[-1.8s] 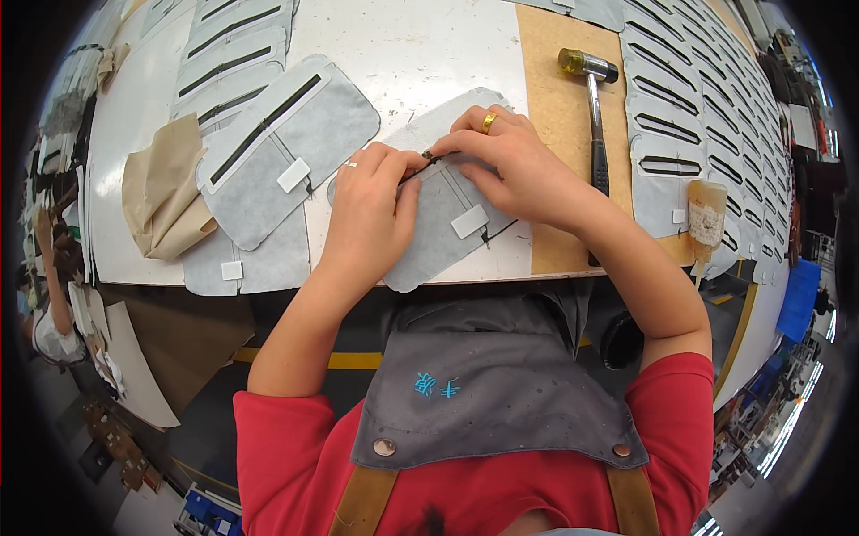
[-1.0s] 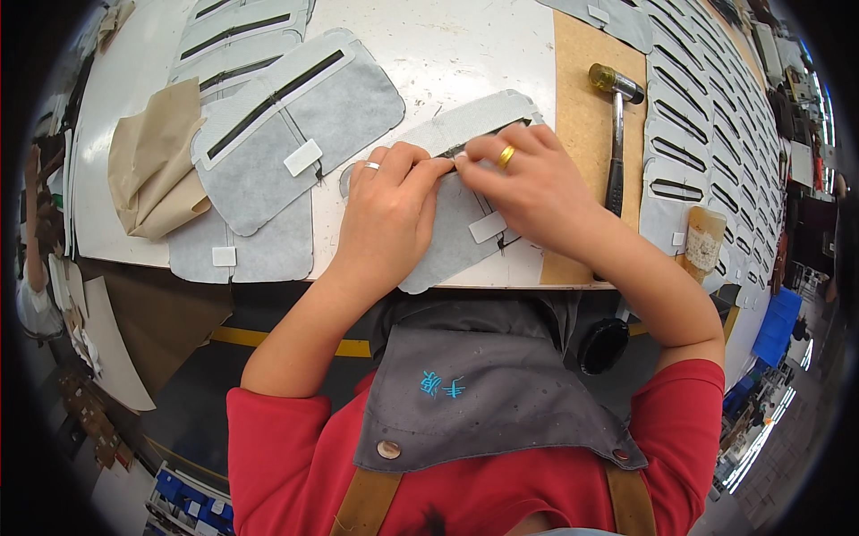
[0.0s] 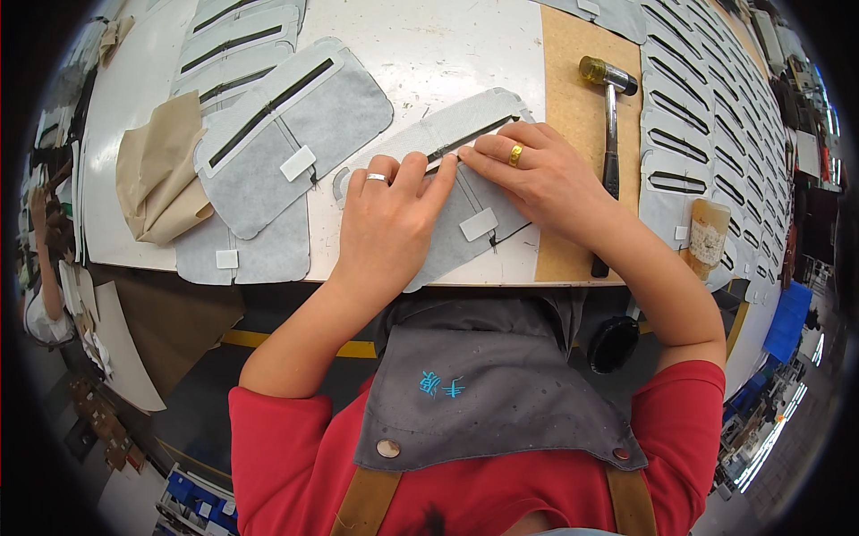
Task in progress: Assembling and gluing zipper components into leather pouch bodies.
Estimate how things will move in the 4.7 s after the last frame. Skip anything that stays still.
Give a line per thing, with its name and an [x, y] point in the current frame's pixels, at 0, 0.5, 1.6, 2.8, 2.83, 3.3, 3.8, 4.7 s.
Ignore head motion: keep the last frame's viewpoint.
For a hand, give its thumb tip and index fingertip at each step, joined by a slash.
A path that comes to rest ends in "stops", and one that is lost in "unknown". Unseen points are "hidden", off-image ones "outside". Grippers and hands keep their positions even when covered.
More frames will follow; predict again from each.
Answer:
grey pouch panel with zipper slot: [448, 188] [451, 185] [446, 192] [450, 185] [452, 185] [454, 187] [430, 127] [431, 139]
mallet with yellow head and black grip: [612, 150] [612, 150] [612, 150] [609, 145] [583, 161] [528, 201] [611, 133] [613, 135]
left hand: [420, 195]/[446, 161] [416, 191]/[444, 158] [368, 226]/[370, 201] [425, 232]/[438, 211] [424, 233]/[437, 213] [406, 177]/[408, 154] [436, 200]/[436, 212] [467, 174]/[500, 162]
right hand: [501, 176]/[466, 155] [539, 156]/[509, 131] [437, 209]/[410, 191] [591, 173]/[586, 109] [574, 189]/[559, 121] [529, 215]/[499, 162] [614, 161]/[617, 133] [532, 174]/[535, 160]

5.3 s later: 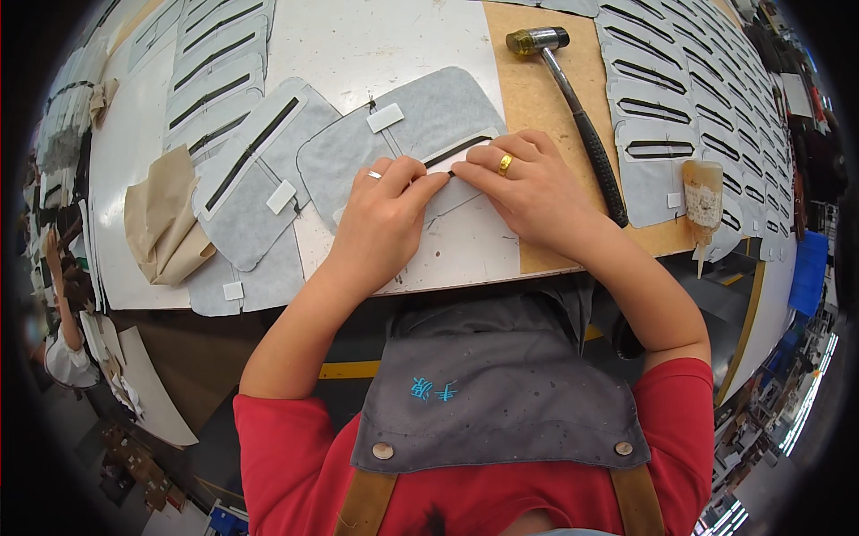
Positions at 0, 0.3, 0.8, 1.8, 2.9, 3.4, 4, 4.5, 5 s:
mallet with yellow head and black grip: [580, 114] [580, 114] [580, 114] [580, 114] [580, 114] [595, 125] [554, 210] [515, 238] [506, 244]
left hand: [420, 198]/[438, 178] [423, 197]/[436, 174] [395, 211]/[405, 195] [391, 219]/[410, 193] [355, 252]/[357, 228] [416, 233]/[429, 198] [416, 234]/[428, 209] [410, 224]/[411, 211] [403, 230]/[406, 199]
right hand: [490, 183]/[468, 168] [472, 190]/[459, 166] [445, 199]/[430, 185] [483, 192]/[459, 175] [499, 172]/[477, 147] [589, 150]/[587, 107] [551, 250]/[536, 188] [524, 264]/[496, 210] [517, 265]/[489, 210]

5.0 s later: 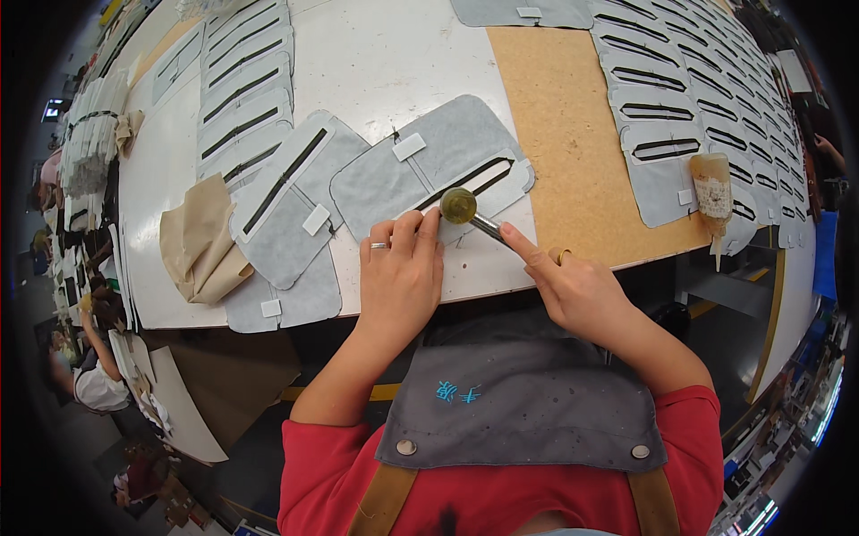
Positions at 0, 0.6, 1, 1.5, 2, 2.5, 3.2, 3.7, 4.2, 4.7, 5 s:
grey pouch panel with zipper slot: [429, 177] [427, 179] [421, 185] [418, 192] [423, 195] stops
mallet with yellow head and black grip: [526, 253] [517, 227] [560, 132] stops
glue squeeze bottle: [713, 193] [713, 193] [713, 193] [742, 193] [648, 154] [620, 153] [616, 170] [630, 136] [603, 136] [606, 133] [721, 149]
left hand: [430, 248]/[431, 219] [417, 235]/[421, 212] [407, 235]/[411, 213] [472, 211]/[470, 193] [476, 207]/[473, 204] [476, 205]/[473, 202] [479, 206]/[476, 205] [480, 205]/[476, 204] [480, 203]/[476, 202] [478, 204]/[476, 202] [418, 170]/[414, 141]
right hand: [539, 273]/[508, 223] [522, 251]/[489, 201] [661, 147]/[673, 122] [749, 196]/[731, 178] [680, 184]/[633, 124] [621, 172]/[611, 142] [602, 200]/[611, 146] [652, 153]/[617, 115] [586, 170]/[608, 112] [595, 157]/[615, 105] [757, 154]/[705, 124]

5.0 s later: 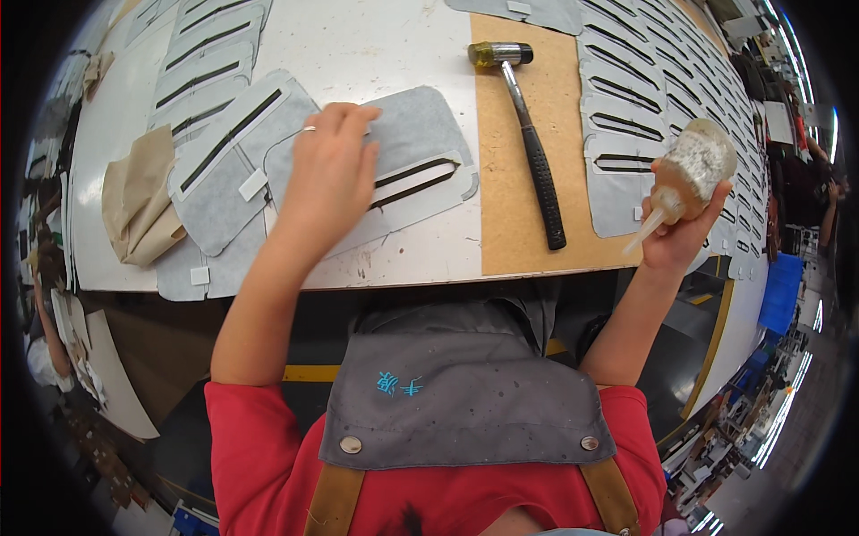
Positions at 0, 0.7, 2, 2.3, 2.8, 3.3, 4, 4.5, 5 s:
grey pouch panel with zipper slot: [373, 169] [329, 200] hidden [357, 206] [358, 211] [356, 205] [364, 192] [482, 6] [508, 20]
mallet with yellow head and black grip: [528, 129] [528, 129] [528, 129] [528, 129] [528, 129] [528, 129] [528, 129] [593, 197] [585, 225]
glue squeeze bottle: [690, 174] [645, 171] [554, 131] [579, 142] [547, 181] [577, 173] [672, 220] stops
left hand: [369, 145]/[371, 115] [309, 281]/[320, 293] unknown
right hand: [727, 186]/[677, 148] [684, 179]/[629, 144] [546, 156]/[555, 117] [608, 159]/[576, 126] [515, 225]/[567, 153] [595, 207]/[574, 153] [538, 192]/[571, 150] [574, 252]/[599, 213] [582, 270]/[594, 234]

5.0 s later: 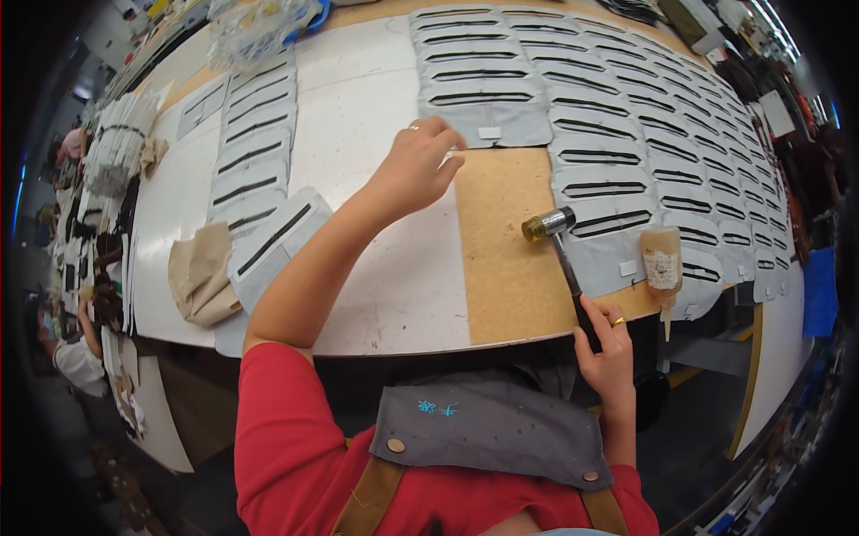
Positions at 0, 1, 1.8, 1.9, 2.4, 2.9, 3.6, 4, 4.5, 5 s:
grey pouch panel with zipper slot: [274, 247] [273, 265] [385, 299] [385, 300] [382, 295] [384, 300] [363, 308] [359, 307] [368, 307] [382, 305]
mallet with yellow head and black grip: [574, 291] [569, 265] stops
left hand: [450, 163]/[451, 150] [330, 261]/[331, 244] [436, 292]/[439, 267] [436, 292]/[438, 268] [434, 293]/[443, 263] [406, 277]/[413, 239] [334, 286]/[336, 271] [333, 289]/[334, 273] [331, 281]/[333, 265] [330, 282]/[332, 264]
right hand: [579, 332]/[584, 297] [460, 280]/[445, 255] [455, 248]/[451, 221] [453, 251]/[447, 220] [465, 273]/[464, 263] [462, 271]/[463, 265] [377, 320]/[352, 302] [376, 323]/[348, 302] [380, 317]/[345, 299] [382, 287]/[350, 274]

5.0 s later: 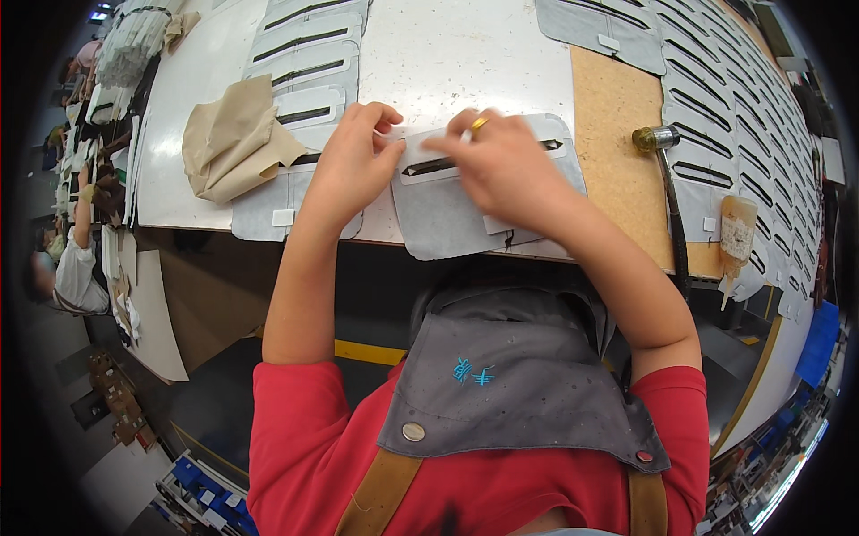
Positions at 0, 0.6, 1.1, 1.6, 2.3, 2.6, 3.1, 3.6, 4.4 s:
grey pouch panel with zipper slot: [487, 184] [476, 175] [479, 175] [477, 175] [472, 175] [470, 182] [469, 187] [471, 186] [478, 181]
left hand: [401, 151]/[405, 131] [506, 186]/[513, 146] [510, 145]/[522, 133] [503, 158]/[521, 144] [474, 166]/[492, 146] [449, 181]/[457, 163] [444, 191]/[463, 171] [444, 192]/[465, 166] [402, 211]/[413, 187]
right hand: [470, 166]/[433, 144] [521, 95]/[521, 70] [556, 141]/[548, 122] [546, 156]/[543, 136] [533, 167]/[524, 144] [499, 172]/[483, 155] [504, 182]/[483, 171] [523, 182]/[497, 159] [492, 188]/[467, 166]

